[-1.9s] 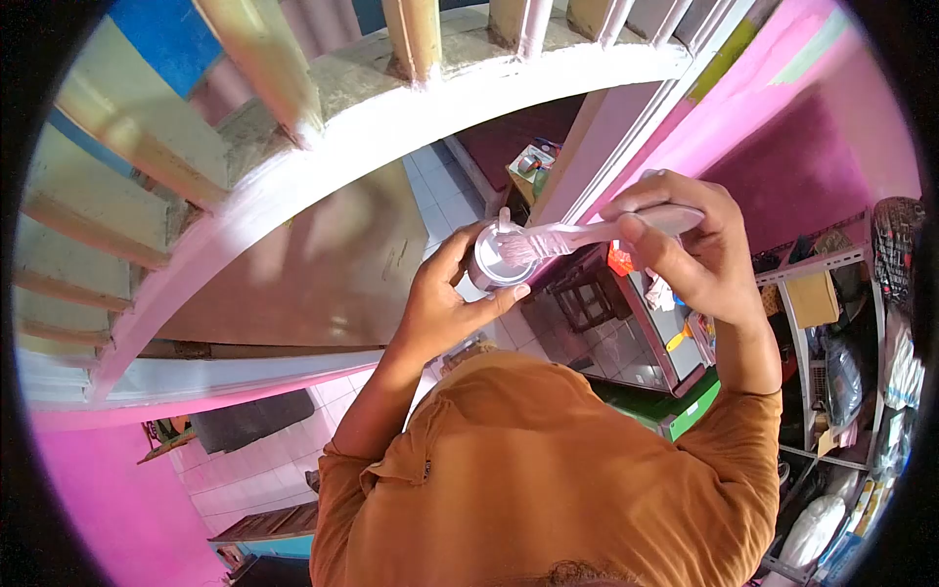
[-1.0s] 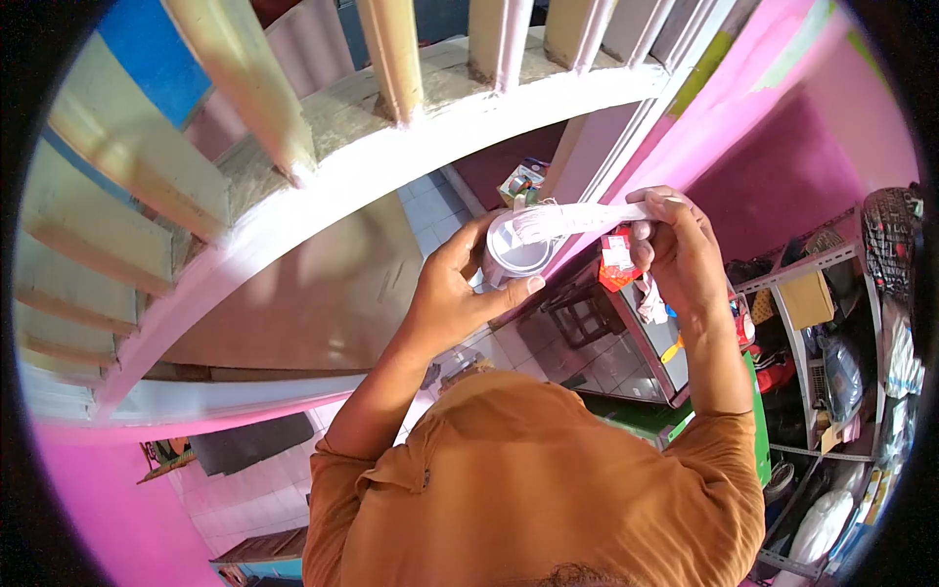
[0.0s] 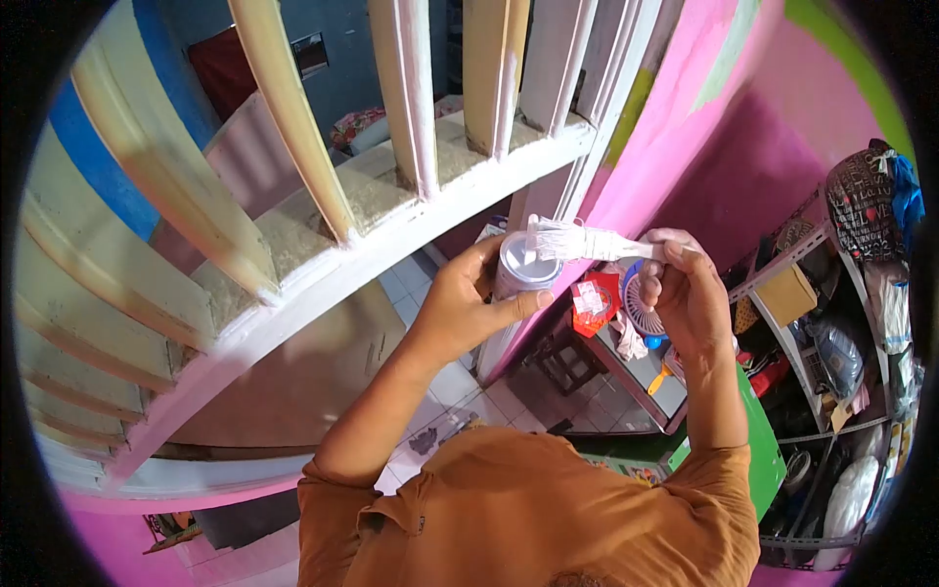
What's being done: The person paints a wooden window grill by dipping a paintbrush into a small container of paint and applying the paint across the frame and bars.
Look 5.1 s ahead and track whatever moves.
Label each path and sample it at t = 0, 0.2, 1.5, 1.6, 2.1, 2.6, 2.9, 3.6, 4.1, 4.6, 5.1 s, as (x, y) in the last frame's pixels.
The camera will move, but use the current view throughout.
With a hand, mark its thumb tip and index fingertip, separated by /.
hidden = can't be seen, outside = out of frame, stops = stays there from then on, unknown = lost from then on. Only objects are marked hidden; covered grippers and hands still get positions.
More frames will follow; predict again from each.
paint-covered paintbrush: (616, 247) (625, 226) outside outside hidden hidden hidden hidden outside (606, 114) (683, 37)
small paint container with stirrer: (528, 266) (531, 261) (491, 354) (488, 358) (470, 373) (467, 384) (458, 386) (446, 392) (445, 394) (443, 395) (452, 395)
left hand: (545, 302)/(531, 238) (550, 294)/(535, 236) (509, 385)/(492, 324) (506, 391)/(489, 329) (491, 400)/(471, 346) (489, 410)/(467, 356) (483, 415)/(458, 359) (471, 422)/(448, 364) (467, 422)/(447, 370) (464, 421)/(439, 368) (473, 423)/(451, 372)
right hand: (674, 243)/(649, 234) (681, 231)/(655, 217) outside (768, 25)/outside unknown

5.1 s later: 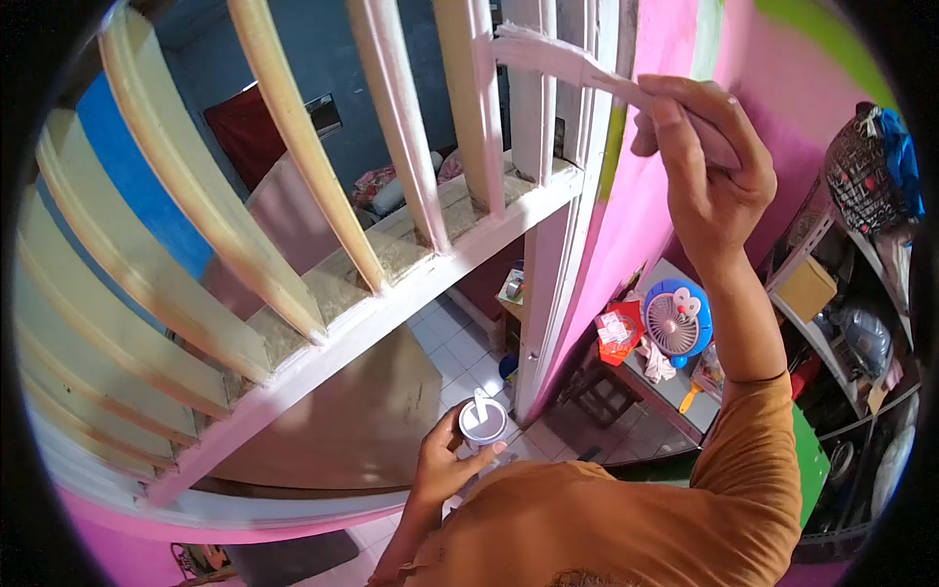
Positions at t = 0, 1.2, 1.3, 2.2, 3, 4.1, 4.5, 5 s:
paint-covered paintbrush: (616, 87) (611, 163) (608, 140) outside outside (622, 19) (616, 38) (620, 112)
small paint container with stirrer: (483, 423) (494, 410) (495, 408) (498, 404) stops
left hand: (503, 447)/(481, 403) (518, 425)/(490, 391) (521, 424)/(491, 392) (523, 419)/(489, 389) (522, 419)/(490, 386) (518, 418)/(487, 388) (524, 412)/(493, 382) (523, 412)/(491, 382)
right hand: (657, 111)/(652, 91) (634, 164)/(621, 154) (632, 145)/(615, 133) (672, 15)/outside outside (647, 21)/(623, 10) (636, 47)/(614, 33) (645, 118)/(631, 102)

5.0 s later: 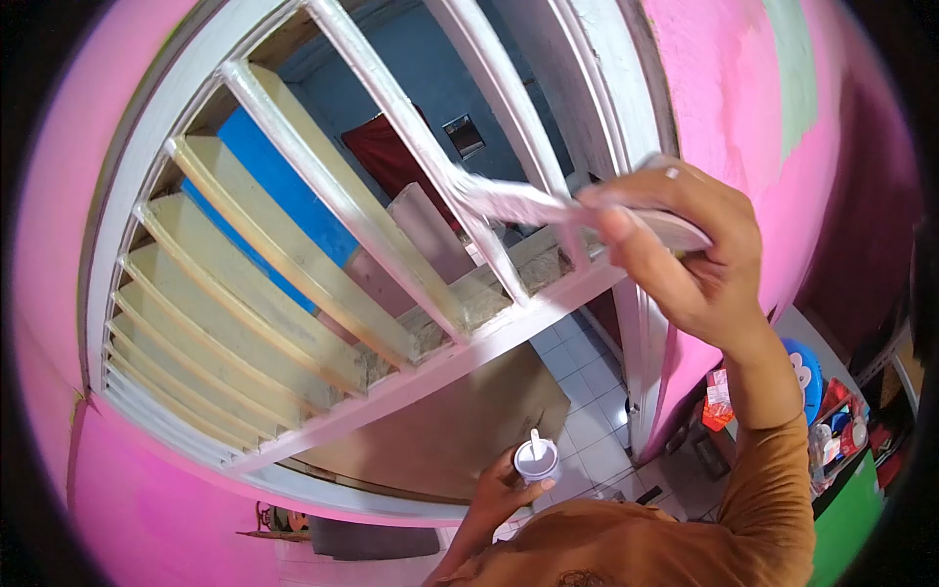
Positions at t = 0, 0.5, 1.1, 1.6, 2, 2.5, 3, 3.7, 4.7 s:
paint-covered paintbrush: (580, 214) (477, 22) (564, 282) (438, 23) (403, 315) (242, 117) (248, 117) (205, 103) (237, 55)
small paint container with stirrer: (536, 462) (527, 464) (510, 467) (506, 472) (496, 473) (503, 475) (502, 477) (494, 472) (496, 472)
left hand: (553, 482)/(539, 445) (541, 486)/(533, 446) (518, 490)/(516, 450) (514, 496)/(513, 453) (503, 497)/(504, 455) (507, 501)/(512, 458) (505, 501)/(512, 459) (499, 496)/(505, 457) (500, 495)/(506, 453)
right hand: (621, 213)/(601, 190) outside (599, 288)/(600, 270) outside (410, 330)/(389, 300) (205, 113)/(228, 93) (229, 123)/(236, 93) (180, 107)/(196, 82) (194, 56)/(215, 19)

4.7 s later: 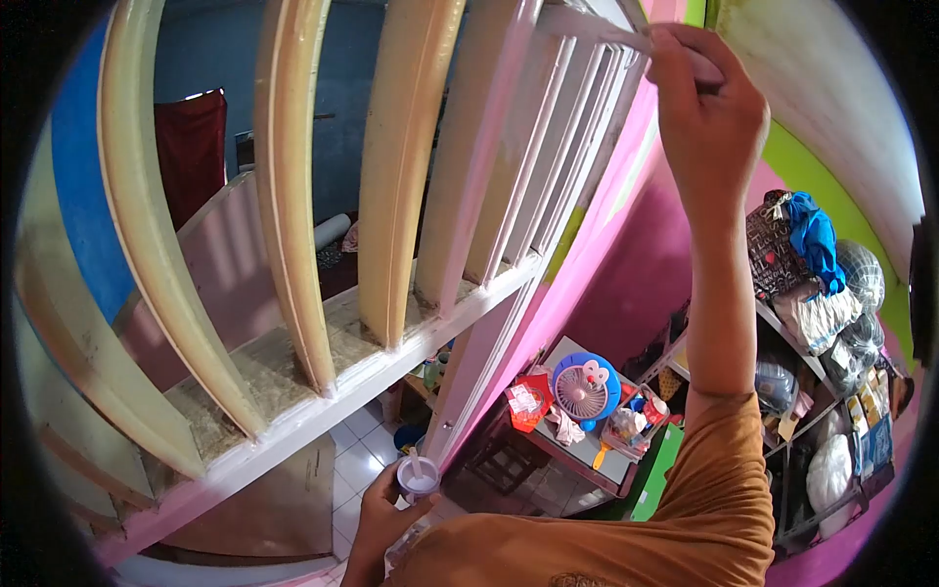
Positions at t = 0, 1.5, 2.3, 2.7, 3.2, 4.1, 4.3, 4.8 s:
paint-covered paintbrush: (634, 40) (551, 175) (533, 254) (544, 248) (525, 251) (509, 273) (513, 294) (512, 291)
right hand: (663, 34)/(660, 26) (556, 206)/(573, 198) (570, 289)/(546, 267) (569, 278)/(542, 253) (546, 284)/(517, 252) (526, 311)/(513, 286) (547, 340)/(531, 317) (543, 337)/(522, 309)

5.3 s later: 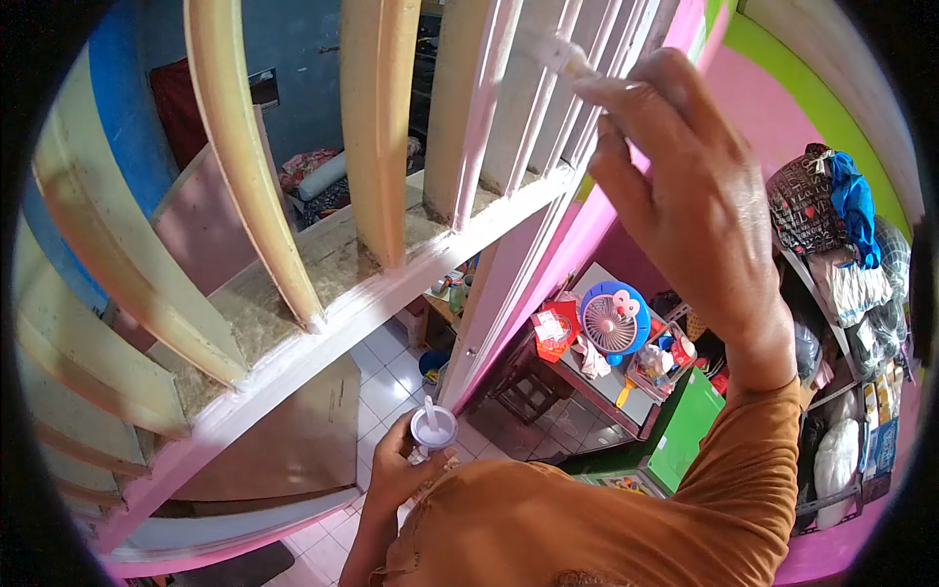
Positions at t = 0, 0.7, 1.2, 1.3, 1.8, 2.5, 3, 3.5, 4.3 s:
paint-covered paintbrush: (591, 76) (568, 180) outside (579, 113) hidden hidden (669, 49) (684, 139) (684, 13)
right hand: (621, 141)/(591, 95) (589, 191)/(578, 163) (654, 1)/(662, 16) (586, 109)/(605, 114) unknown

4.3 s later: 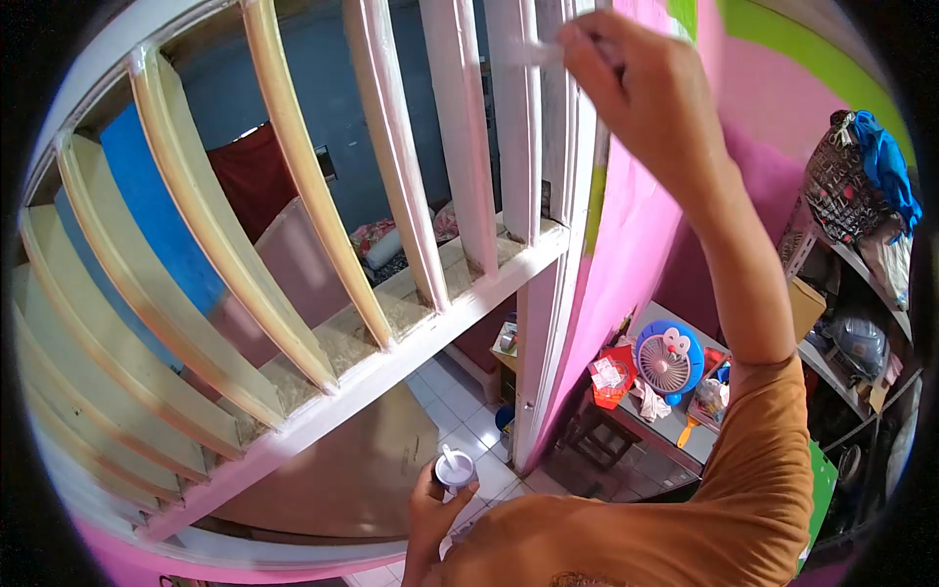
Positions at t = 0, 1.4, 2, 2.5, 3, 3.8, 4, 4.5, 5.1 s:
paint-covered paintbrush: (560, 54) (575, 11) (609, 33) (550, 10) (629, 27) (573, 322) (542, 384) (499, 401) (505, 389)
small paint container with stirrer: (453, 471) (478, 459) (473, 462) (477, 461) (473, 464) (469, 443) (475, 433) (475, 429) (469, 427)
left hand: (478, 484)/(450, 455) (503, 470)/(479, 446) (498, 472)/(475, 449) (502, 471)/(479, 448) (499, 473)/(475, 450) (489, 460)/(461, 428) (495, 451)/(462, 412) stops
right hand: (569, 44)/(583, 42) (584, 18)/(568, 24) (622, 50)/(615, 36) (556, 19)/(546, 21) (628, 64)/(643, 38) (640, 308)/(634, 289) (582, 379)/(576, 366) (511, 392)/(513, 383) (520, 365)/(519, 369)

